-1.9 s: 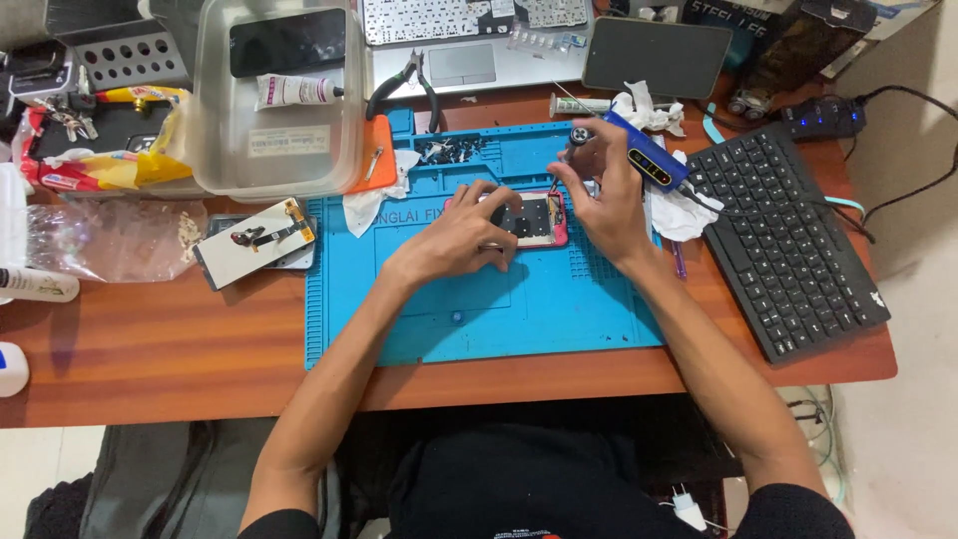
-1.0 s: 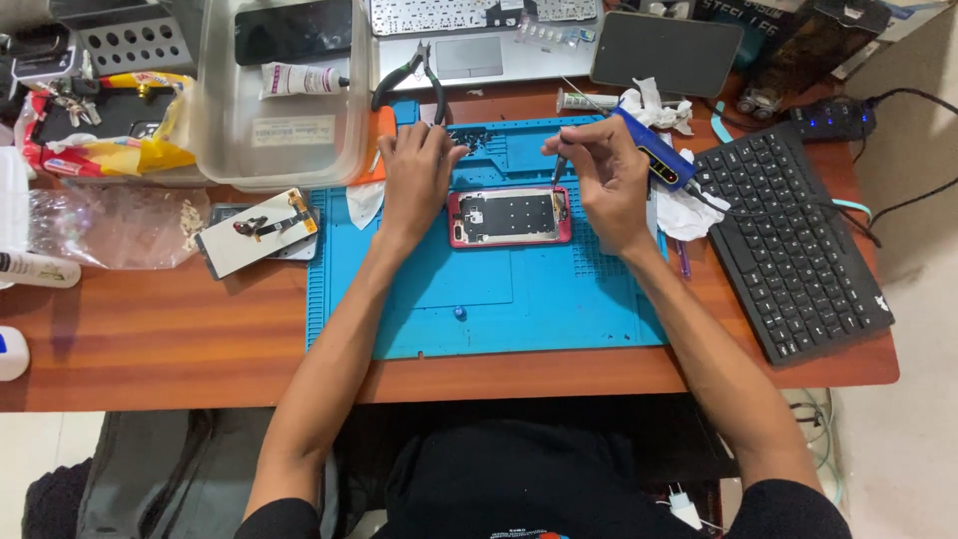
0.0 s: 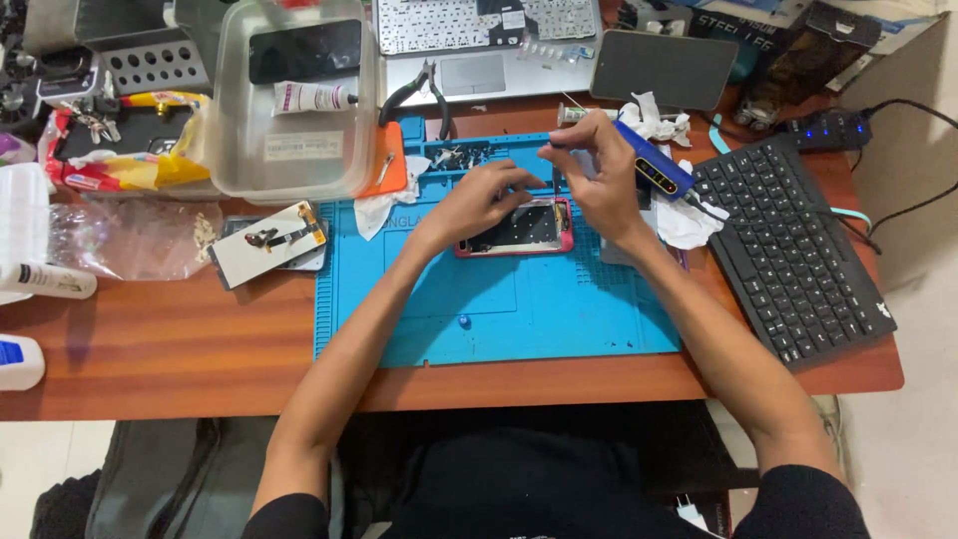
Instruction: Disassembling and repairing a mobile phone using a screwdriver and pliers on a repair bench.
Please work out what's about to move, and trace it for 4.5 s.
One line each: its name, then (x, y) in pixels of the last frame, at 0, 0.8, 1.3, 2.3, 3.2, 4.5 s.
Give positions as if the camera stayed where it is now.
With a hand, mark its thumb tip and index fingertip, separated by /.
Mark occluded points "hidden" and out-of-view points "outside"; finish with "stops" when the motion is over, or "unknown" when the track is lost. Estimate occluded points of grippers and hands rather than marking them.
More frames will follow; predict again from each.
small dark precision screwdriver: (555, 169) (567, 175) (562, 175) (562, 173) (573, 162) (569, 173)
left hand: (532, 190)/(541, 185) (554, 200)/(551, 197) stops
right hand: (544, 150)/(559, 140) (566, 158)/(567, 148) (560, 163)/(570, 156) (560, 163)/(560, 152) (584, 148)/(590, 133) (573, 156)/(585, 147)

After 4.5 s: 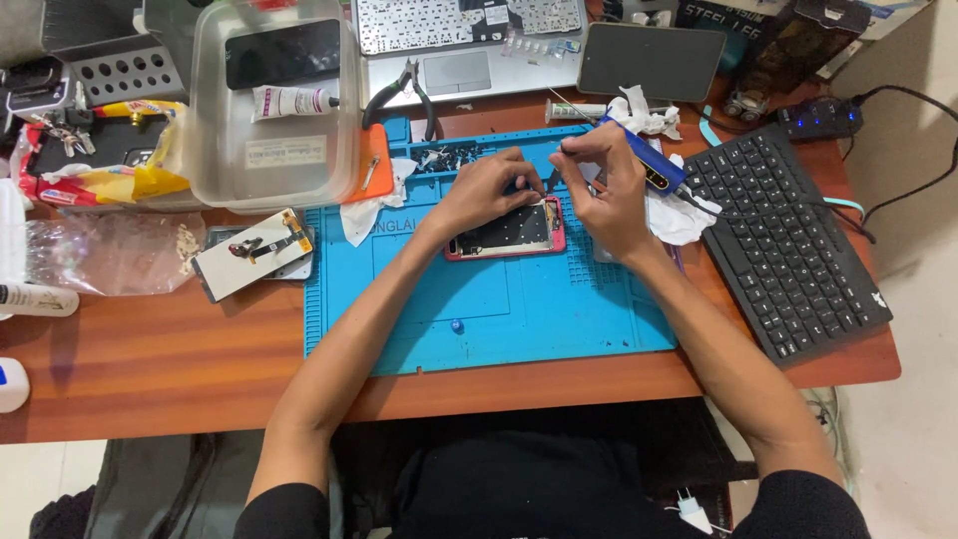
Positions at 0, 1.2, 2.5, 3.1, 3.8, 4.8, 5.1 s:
opened pink phone: (506, 231) (506, 230) (506, 230) (506, 230) (505, 230) (507, 227) (509, 209)
small dark precision screwdriver: (557, 171) (559, 169) (558, 165) (563, 159) (573, 150) (575, 160) (578, 157)
left hand: (541, 196)/(538, 192) (540, 195)/(538, 193) (542, 195)/(539, 192) (542, 194)/(540, 191) (543, 189)/(541, 184) (535, 255)/(526, 202) (538, 233)/(517, 179)
right hand: (560, 153)/(572, 144) (559, 154)/(570, 148) (560, 153)/(564, 144) (569, 143)/(580, 127) (590, 130)/(608, 114) (579, 138)/(594, 118) (582, 137)/(597, 117)

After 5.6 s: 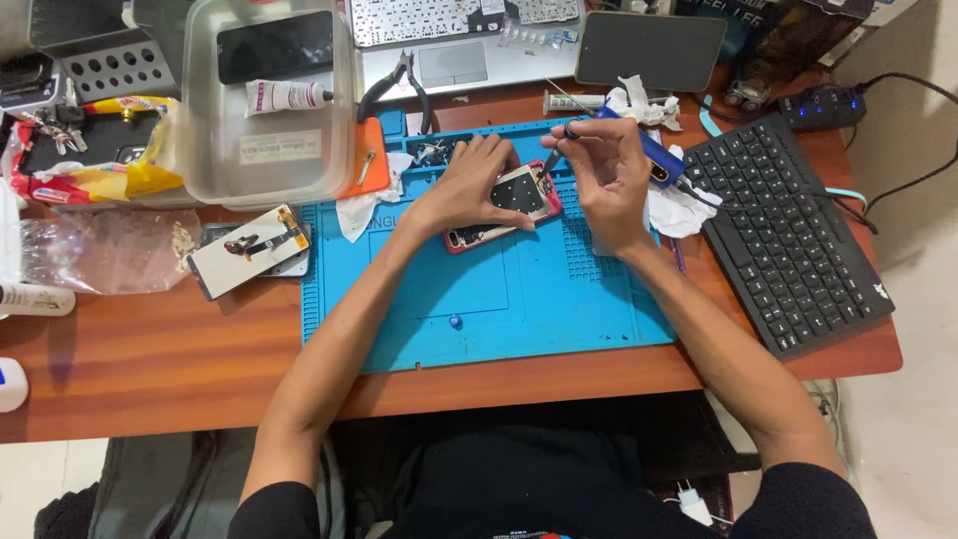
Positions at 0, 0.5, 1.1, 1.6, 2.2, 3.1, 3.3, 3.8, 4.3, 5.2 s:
small dark precision screwdriver: (555, 154) (553, 156) (553, 159) (544, 159) (550, 163) (552, 161) (552, 161) (553, 162) (552, 167) (545, 171)
right hand: (564, 141)/(571, 126) (564, 144)/(570, 130) (554, 147)/(568, 142) (538, 156)/(544, 142) (553, 151)/(569, 140) (557, 146)/(569, 141) (558, 146)/(569, 141) (558, 149)/(565, 143) (549, 158)/(568, 158) (540, 162)/(545, 161)

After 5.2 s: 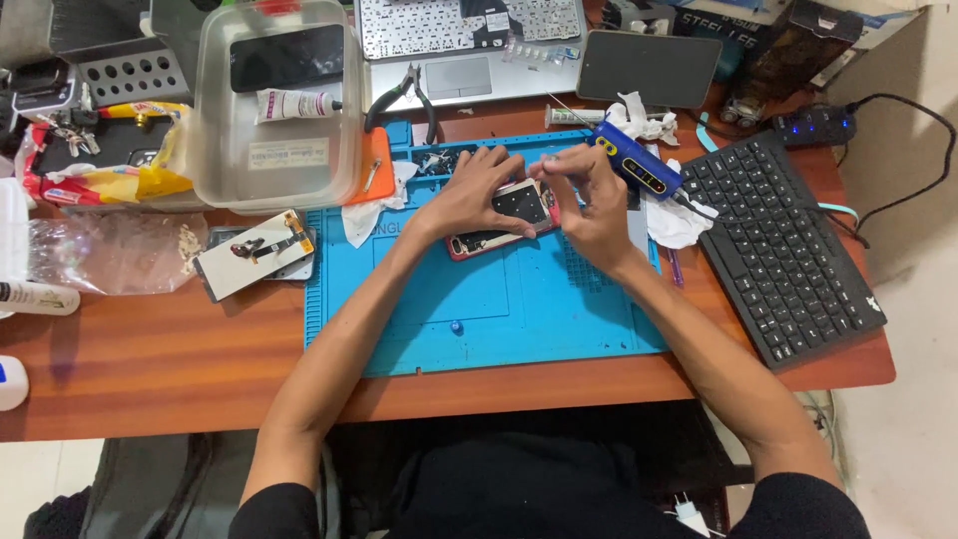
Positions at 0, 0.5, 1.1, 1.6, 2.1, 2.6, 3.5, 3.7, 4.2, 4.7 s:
small dark precision screwdriver: (548, 180) (552, 176) (550, 168) (553, 173) (550, 174) (560, 162) (571, 156) (568, 161) (559, 174) (559, 175)
left hand: (536, 242)/(522, 185) (535, 240)/(520, 184) (538, 240)/(521, 184) (539, 223)/(521, 182) (538, 220)/(522, 181) (536, 217)/(527, 176) (545, 191)/(538, 189) (546, 194)/(538, 189) (534, 189)/(532, 186) (534, 190)/(532, 186)
right hand: (543, 171)/(548, 171) (551, 166)/(567, 160) (557, 158)/(563, 145) (551, 167)/(566, 160) (541, 171)/(556, 156) (568, 151)/(577, 134) (580, 140)/(600, 118) (575, 145)/(591, 123) (560, 158)/(567, 137) (560, 156)/(567, 139)

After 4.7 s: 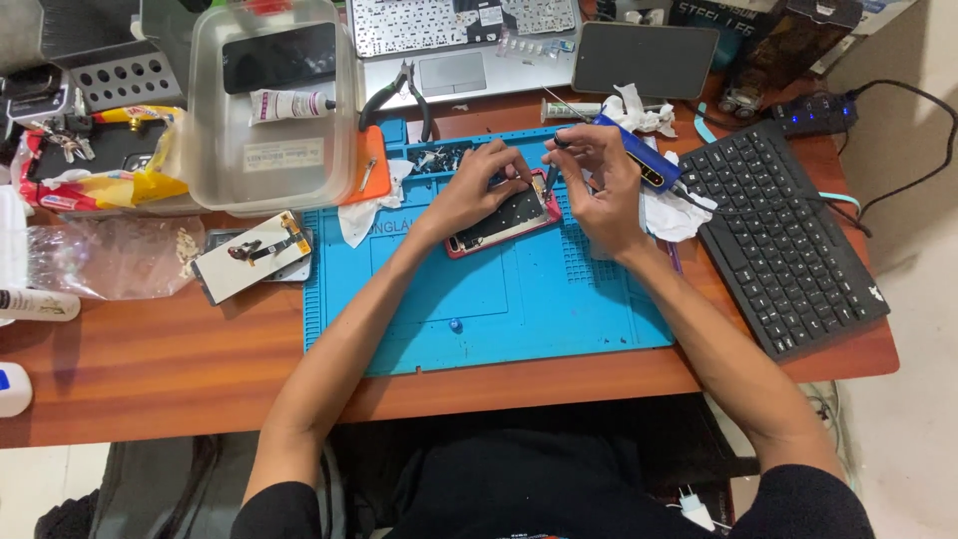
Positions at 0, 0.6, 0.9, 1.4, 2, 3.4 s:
right hand: (555, 151)/(561, 133) (558, 150)/(564, 132) (555, 151)/(564, 133) (551, 155)/(565, 138) (550, 156)/(557, 150) (550, 176)/(555, 168)

